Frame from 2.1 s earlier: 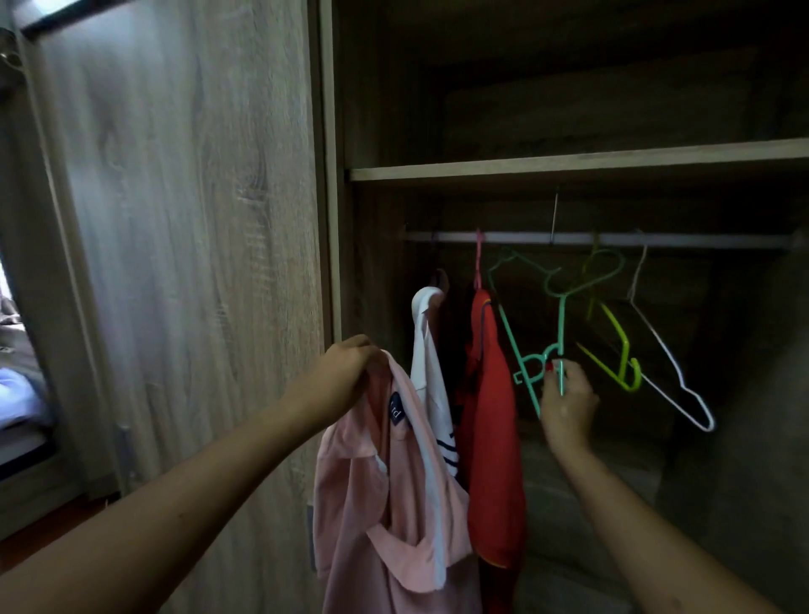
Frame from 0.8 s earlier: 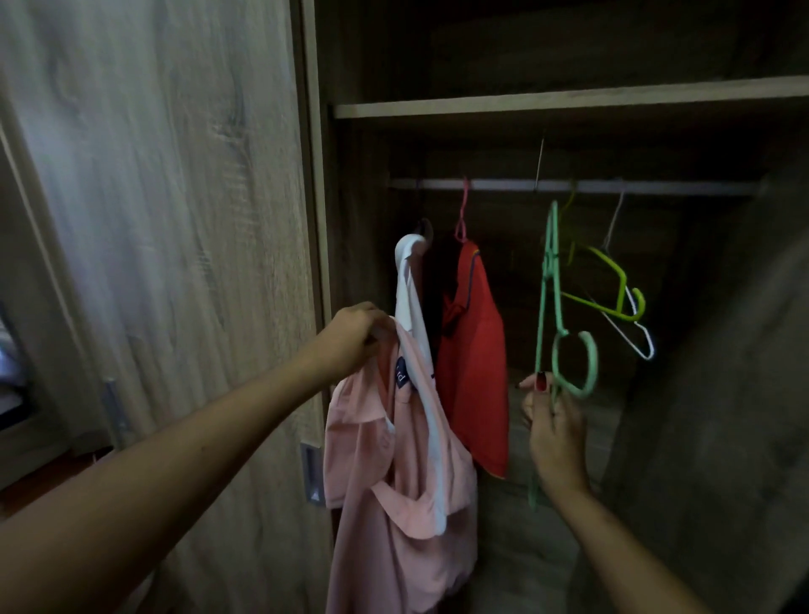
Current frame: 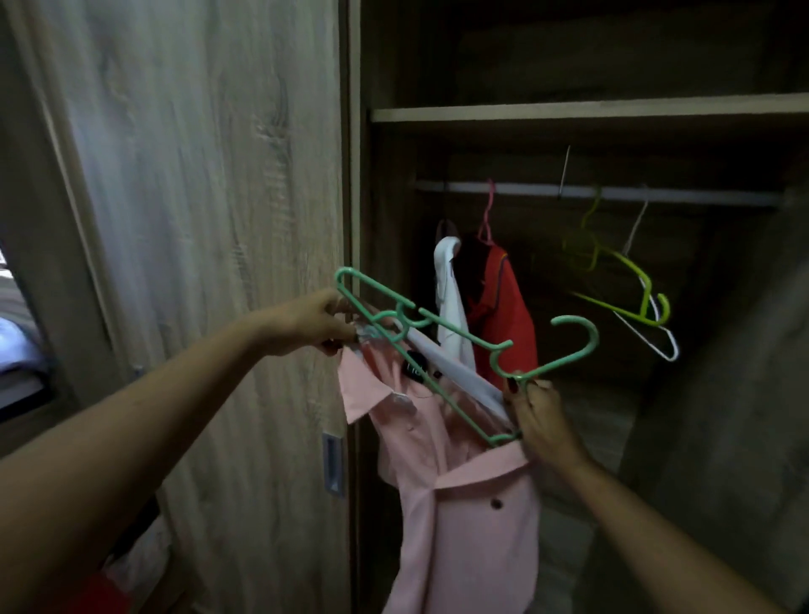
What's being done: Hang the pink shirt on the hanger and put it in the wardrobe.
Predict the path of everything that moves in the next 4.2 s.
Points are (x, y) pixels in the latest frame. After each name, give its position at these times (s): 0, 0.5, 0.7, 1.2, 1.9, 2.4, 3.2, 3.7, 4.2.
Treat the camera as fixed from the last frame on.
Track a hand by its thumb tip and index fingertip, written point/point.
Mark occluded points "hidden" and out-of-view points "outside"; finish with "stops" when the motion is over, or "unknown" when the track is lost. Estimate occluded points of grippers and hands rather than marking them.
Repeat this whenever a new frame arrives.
pink polo shirt: (455, 500) (442, 497) (449, 506) (462, 494) (398, 474) (487, 488) (617, 419) (527, 371) (593, 367)
mint green plastic hanger: (474, 361) (482, 394) (472, 402) (459, 370) (434, 347) (509, 330) (608, 247) (534, 206) (527, 229)
left hand: (362, 334)/(375, 329) (356, 360)/(376, 358) (388, 363)/(412, 359) (403, 381)/(396, 384) (359, 359)/(360, 354) (435, 329)/(423, 339) (438, 329)/(429, 329) (432, 346)/(430, 337) (347, 365)/(346, 353)
right hand: (513, 382)/(501, 397) (524, 414)/(515, 427) (498, 409)/(505, 429) (483, 365)/(482, 378) (513, 397)/(515, 406) (605, 386)/(593, 393) (690, 293)/(697, 301) (547, 252)/(539, 256) (415, 311)/(412, 308)

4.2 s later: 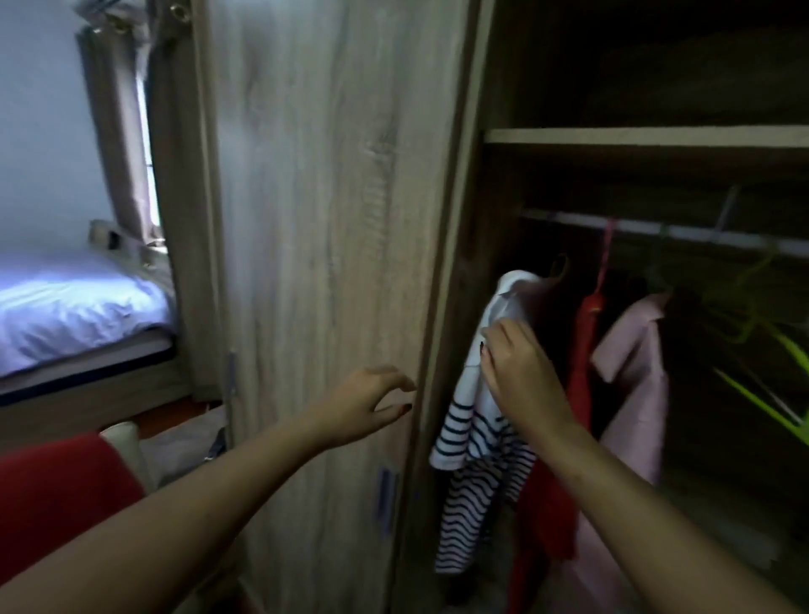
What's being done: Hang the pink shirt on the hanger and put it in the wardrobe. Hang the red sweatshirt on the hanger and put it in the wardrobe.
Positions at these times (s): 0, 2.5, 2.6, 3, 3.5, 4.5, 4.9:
red polo shirt with white trim: (61, 500) outside outside (552, 605) (603, 597) (602, 514) (628, 550)
lime green plastic hanger: (758, 348) (758, 348) (758, 348) (758, 348) (758, 348) (757, 347) (733, 380)
right hand: (496, 357)/(493, 352) (463, 428)/(466, 414) (496, 420)/(501, 408) (618, 415)/(627, 401) (719, 445)/(731, 434) (799, 365)/(787, 344) (743, 454)/(743, 434)

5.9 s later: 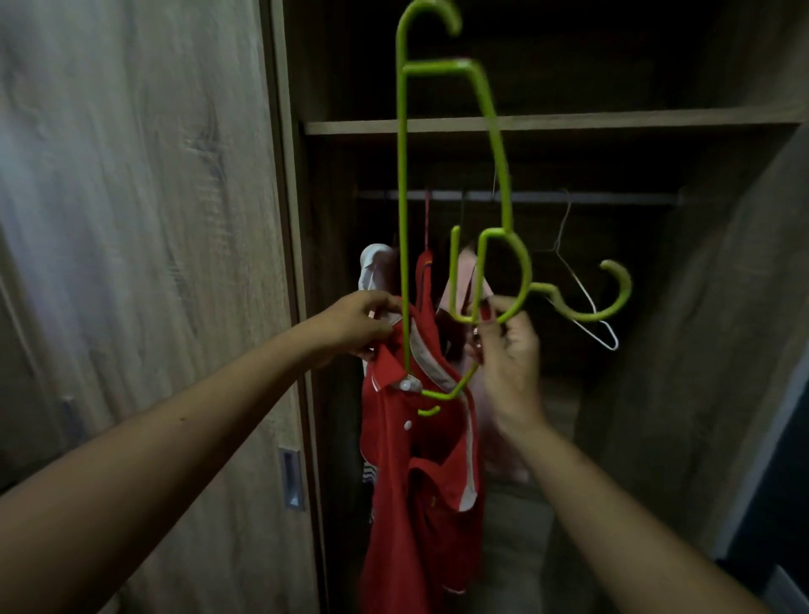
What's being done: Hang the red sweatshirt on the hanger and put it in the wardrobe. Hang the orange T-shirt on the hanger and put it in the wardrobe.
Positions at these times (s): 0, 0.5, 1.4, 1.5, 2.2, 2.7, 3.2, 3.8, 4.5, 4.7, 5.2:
pink polo shirt: (468, 285) (468, 285) (468, 285) (468, 285) (434, 306) (426, 280) (452, 320) (462, 337) hidden hidden hidden
red polo shirt with white trim: (420, 468) (397, 459) (484, 497) (530, 498) (551, 434) (455, 374) (521, 375) (519, 385) hidden hidden hidden
lime green plastic hanger: (474, 272) (437, 377) (479, 366) (521, 363) (534, 307) (517, 240) (520, 253) (522, 231) hidden hidden hidden
left hand: (391, 326)/(408, 314) (311, 341)/(336, 338) (419, 345)/(422, 353) (458, 337)/(465, 340) (437, 347)/(432, 342) (424, 345)/(428, 325) (425, 359)/(427, 333) (420, 377)/(423, 347) outside outside outside
right hand: (477, 322)/(465, 321) (481, 397)/(474, 395) (499, 367)/(507, 383) (533, 364)/(538, 383) (534, 315)/(524, 316) (500, 254)/(498, 251) (508, 268)/(514, 260) (493, 283)/(491, 269) (0, 515)/outside outside outside

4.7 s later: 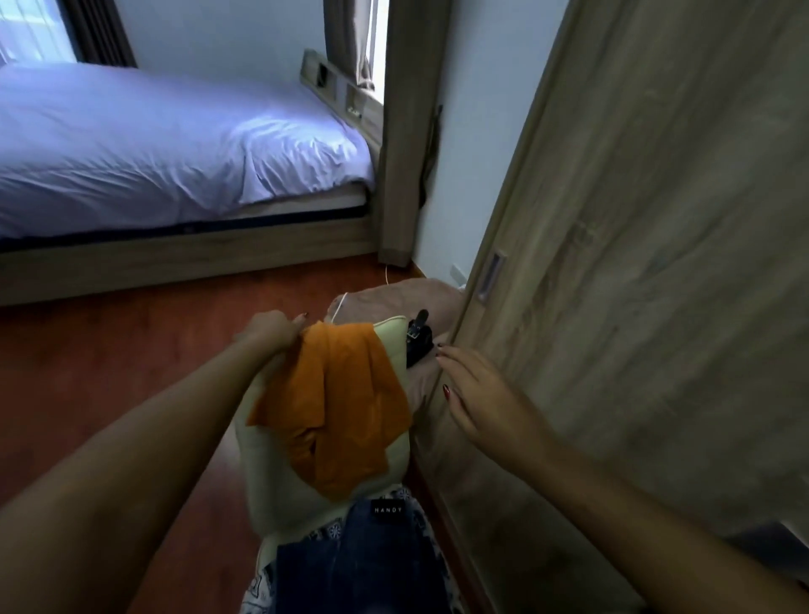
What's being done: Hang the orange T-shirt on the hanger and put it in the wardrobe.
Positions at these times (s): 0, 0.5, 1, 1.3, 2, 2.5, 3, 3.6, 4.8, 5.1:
orange T-shirt: (334, 403) (358, 367) (666, 492) outside hidden hidden hidden hidden hidden hidden
left hand: (304, 316)/(280, 336) (351, 290)/(354, 293) (718, 457)/(711, 451) outside unknown
right hand: (448, 392)/(440, 359) (448, 378)/(441, 360) (797, 406)/(782, 393) outside unknown

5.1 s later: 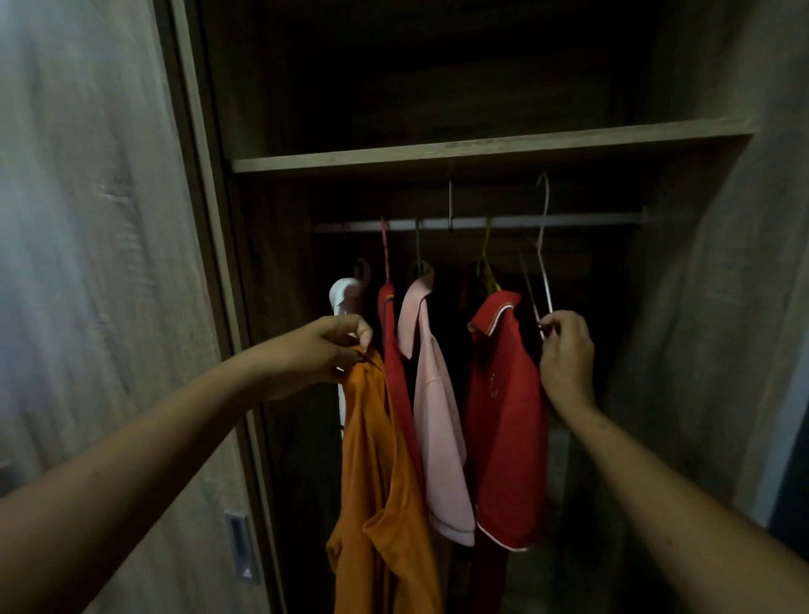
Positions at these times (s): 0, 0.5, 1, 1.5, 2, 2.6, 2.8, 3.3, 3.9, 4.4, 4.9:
red polo shirt with white trim: (506, 418) (506, 418) (506, 418) (506, 418) (506, 418) (506, 418) (506, 418) (506, 418) (506, 418) (416, 339) (455, 390)
orange T-shirt: (379, 494) (405, 511) (391, 544) (384, 552) (370, 587) outside outside outside (607, 536) (523, 401) (532, 458)
white wire hanger: (541, 279) (579, 433) (522, 378) (419, 435) (422, 453) (407, 452) (428, 449) (543, 417) (556, 334) (521, 262) (524, 292)
left hand: (358, 355)/(371, 352) (387, 339)/(394, 344) (405, 360)/(409, 374) (326, 328)/(326, 338) (336, 383)/(338, 382) (332, 449)/(339, 466) (355, 442)/(371, 448) (454, 384)/(456, 404) (463, 399)/(447, 393) (445, 401)/(442, 394) (450, 398)/(456, 382)
right hand: (559, 345)/(548, 326) (588, 418)/(589, 420) (597, 350)/(575, 357) (474, 429)/(469, 460) (437, 429)/(439, 450) (435, 401)/(432, 420) (457, 400)/(454, 415) (653, 528)/(600, 480) (697, 377)/(678, 340) (552, 291)/(543, 272) (532, 339)/(524, 312)

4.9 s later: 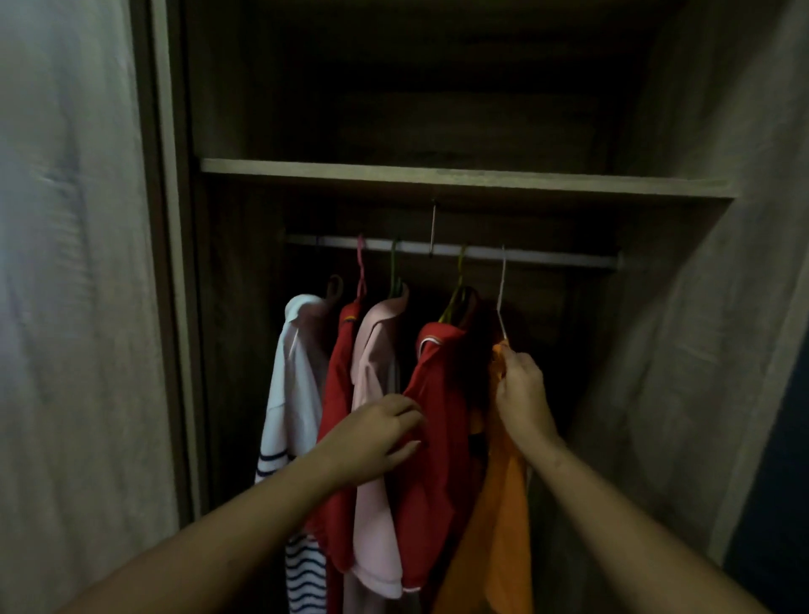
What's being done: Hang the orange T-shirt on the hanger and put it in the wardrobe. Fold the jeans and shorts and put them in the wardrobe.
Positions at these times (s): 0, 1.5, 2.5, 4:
left hand: (419, 438)/(425, 420) outside outside outside
right hand: (506, 378)/(499, 348) outside outside outside

